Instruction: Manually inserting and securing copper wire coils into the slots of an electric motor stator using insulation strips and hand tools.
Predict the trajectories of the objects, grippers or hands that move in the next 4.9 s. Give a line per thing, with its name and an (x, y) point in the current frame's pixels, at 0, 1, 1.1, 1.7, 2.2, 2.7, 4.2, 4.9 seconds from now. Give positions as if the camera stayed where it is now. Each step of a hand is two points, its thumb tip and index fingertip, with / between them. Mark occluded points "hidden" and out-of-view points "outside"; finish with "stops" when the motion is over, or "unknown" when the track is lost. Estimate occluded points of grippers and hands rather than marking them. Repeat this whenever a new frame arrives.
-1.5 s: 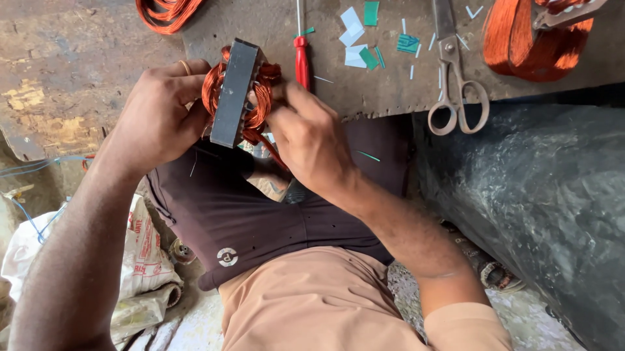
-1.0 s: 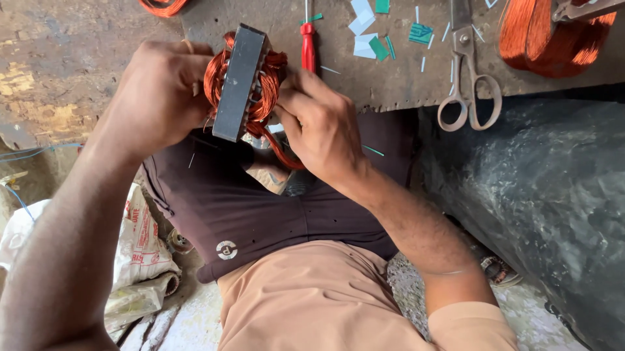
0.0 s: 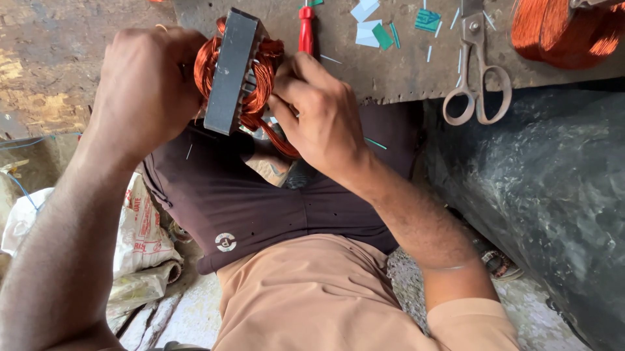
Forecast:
motor stator with copper windings: (232, 72) (233, 62) (235, 68) (233, 61) (204, 80) (197, 78) (205, 91) (213, 79)
copper wire coil loop: (279, 140) (287, 139) (294, 142) (290, 144) (287, 116) (283, 81) (264, 76) (258, 61)
left hand: (202, 66)/(209, 54) (212, 67)/(234, 29) (208, 69)/(234, 31) (212, 74)/(235, 30) (201, 47)/(205, 14) (204, 46)/(192, 4) (223, 60)/(221, 40) (226, 50)/(214, 15)
right hand: (272, 99)/(278, 93) (295, 91)/(285, 94) (309, 98)/(298, 94) (309, 104)/(287, 94) (269, 73)/(214, 39) (319, 108)/(322, 68) (304, 87)/(290, 91) (265, 106)/(266, 100)

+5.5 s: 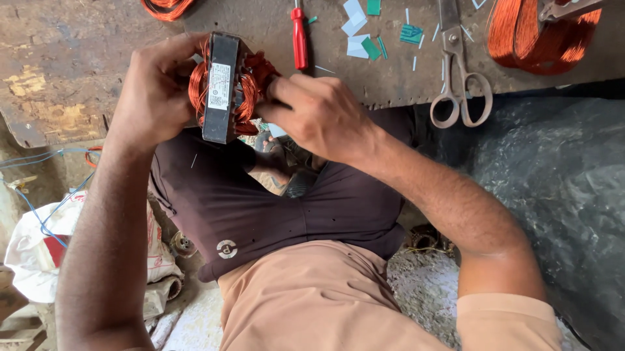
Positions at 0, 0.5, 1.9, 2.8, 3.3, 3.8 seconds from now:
copper wire coil loop: (264, 73) (263, 71) (265, 67) (257, 62) (255, 57) (250, 55)
left hand: (223, 79)/(222, 38) (234, 82)/(225, 37) (244, 96)/(245, 79) (225, 89)/(228, 76) (224, 88)/(226, 76) (218, 90)/(217, 82)
right hand: (278, 110)/(268, 104) (278, 111)/(270, 102) (278, 113)/(276, 105) (268, 99)/(274, 97) (259, 96)/(259, 80) (259, 99)/(259, 85)

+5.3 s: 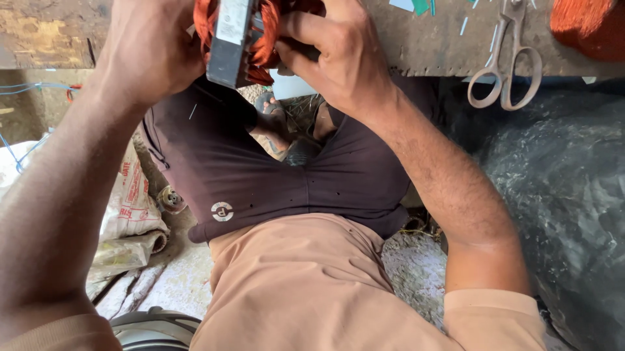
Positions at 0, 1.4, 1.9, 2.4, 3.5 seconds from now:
motor stator with copper windings: (233, 24) (240, 21) (239, 23) (240, 25) (253, 29)
left hand: (228, 35)/(227, 13) (227, 18)/outside (221, 26)/(225, 5) unknown
right hand: (282, 48)/(279, 30) (276, 45)/(278, 31) (285, 58)/(283, 46) (291, 60)/(287, 51) (350, 95)/(364, 59)

